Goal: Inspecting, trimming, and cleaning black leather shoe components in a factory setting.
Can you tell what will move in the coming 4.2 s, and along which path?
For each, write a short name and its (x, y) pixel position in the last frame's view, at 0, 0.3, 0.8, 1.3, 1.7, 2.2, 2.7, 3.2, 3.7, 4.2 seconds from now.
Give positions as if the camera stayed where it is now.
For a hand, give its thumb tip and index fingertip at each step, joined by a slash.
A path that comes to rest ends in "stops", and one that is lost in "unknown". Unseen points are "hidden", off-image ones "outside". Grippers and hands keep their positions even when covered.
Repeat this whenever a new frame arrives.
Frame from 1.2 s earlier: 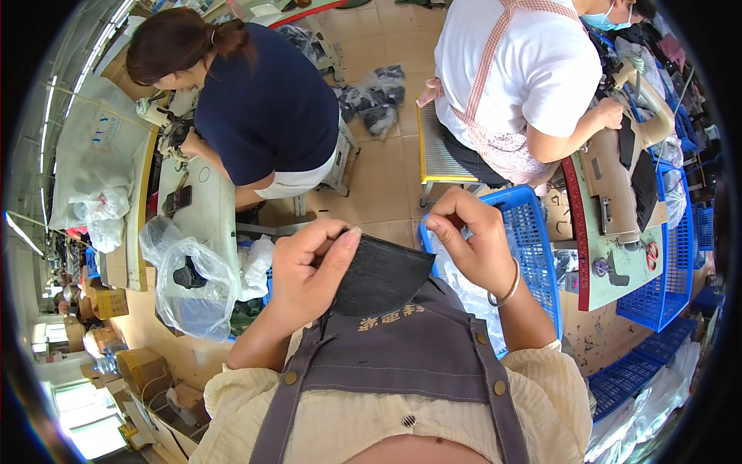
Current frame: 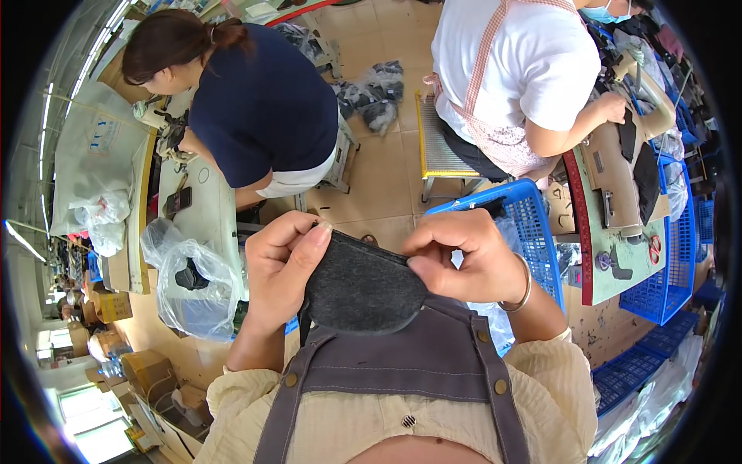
stack of black leather shoe pieces: (362, 285) (369, 278) (374, 262) (349, 251) (331, 243) (287, 189) (306, 120) (276, 70) (296, 14) outside
left hand: (326, 228)/(330, 235) (346, 231)/(345, 235) (337, 217)/(340, 221) (309, 207)/(314, 214) (292, 205)/(296, 214) (272, 163)/(277, 165) (252, 139)/(242, 121) (254, 85)/(266, 83) (262, 28)/(273, 53) (280, 1)/(288, 19)
right hand: (419, 260)/(419, 260) (422, 249)/(424, 247) (434, 223)/(435, 225) (488, 190)/(482, 195) (424, 208)/(433, 212) (420, 186)/(423, 175) (327, 92)/(309, 84) (326, 28)/(322, 15) (321, 2)/(317, 10) outside

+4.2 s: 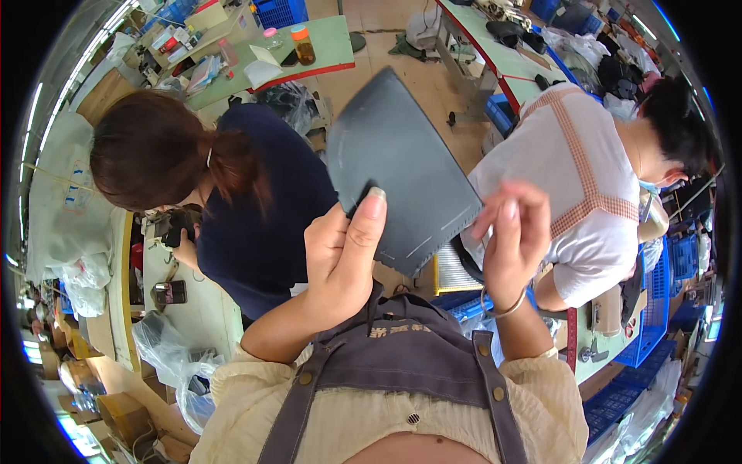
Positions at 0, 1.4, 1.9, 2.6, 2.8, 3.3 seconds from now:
stack of black leather shoe pieces: (397, 172) (446, 201) (470, 182) (526, 154) (514, 146) (382, 168)
left hand: (382, 202)/(389, 233) (440, 227)/(436, 225) (455, 199)/(439, 214) (517, 183)/(500, 188) (506, 179)/(489, 180) (379, 164)/(368, 173)
right hand: (508, 201)/(501, 189) (468, 248)/(470, 231) (520, 235)/(521, 220) (537, 191)/(539, 194) (528, 184)/(529, 185) (443, 227)/(439, 226)

